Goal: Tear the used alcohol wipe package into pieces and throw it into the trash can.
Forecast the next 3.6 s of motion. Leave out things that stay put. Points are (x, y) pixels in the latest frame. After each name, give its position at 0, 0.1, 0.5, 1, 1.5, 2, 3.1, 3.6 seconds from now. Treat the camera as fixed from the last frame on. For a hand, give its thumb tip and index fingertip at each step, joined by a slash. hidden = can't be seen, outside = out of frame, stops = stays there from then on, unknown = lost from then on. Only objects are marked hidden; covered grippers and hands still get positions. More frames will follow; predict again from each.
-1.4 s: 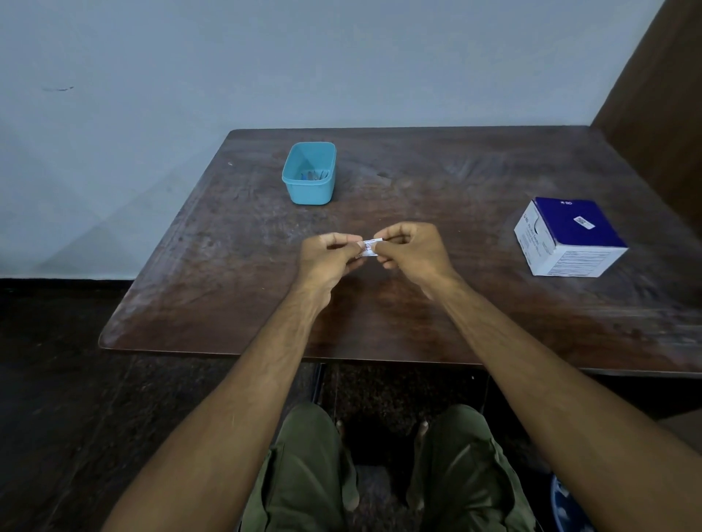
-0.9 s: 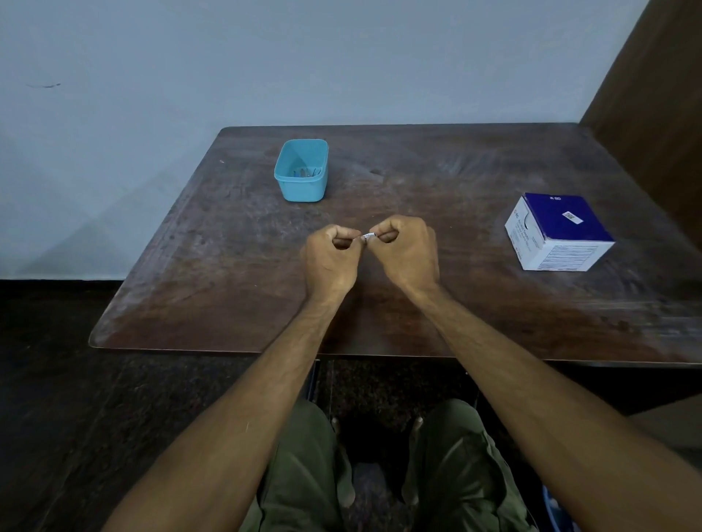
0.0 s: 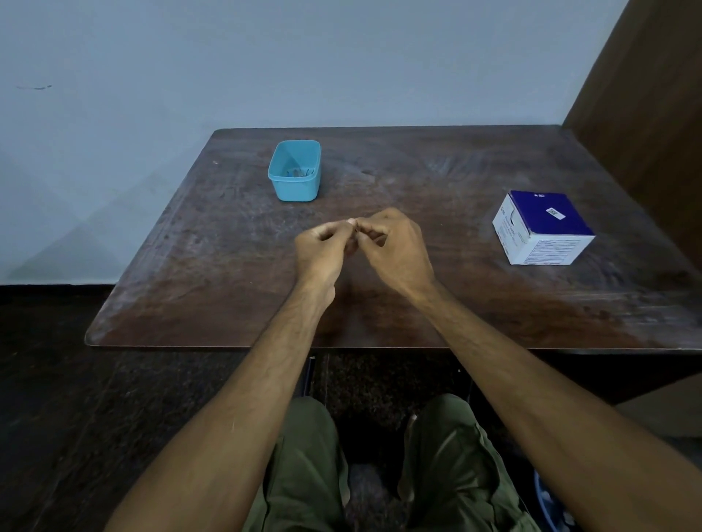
small white alcohol wipe package: (353, 224) (355, 229) (368, 233) (397, 239) (469, 264) (600, 306) (655, 515) (612, 513)
left hand: (350, 225)/(357, 222) (351, 227)/(356, 222) (359, 232)/(363, 224) (387, 241)/(394, 236) (456, 263)/(468, 263) (587, 304)/(597, 302) (619, 468)/(635, 472) (596, 494)/(599, 493)
right hand: (359, 234)/(349, 226) (357, 234)/(350, 226) (367, 231)/(368, 232) (397, 237)/(398, 242) (468, 259)/(467, 265) (603, 306)/(596, 307) (651, 511)/(667, 520) (619, 517)/(619, 514)

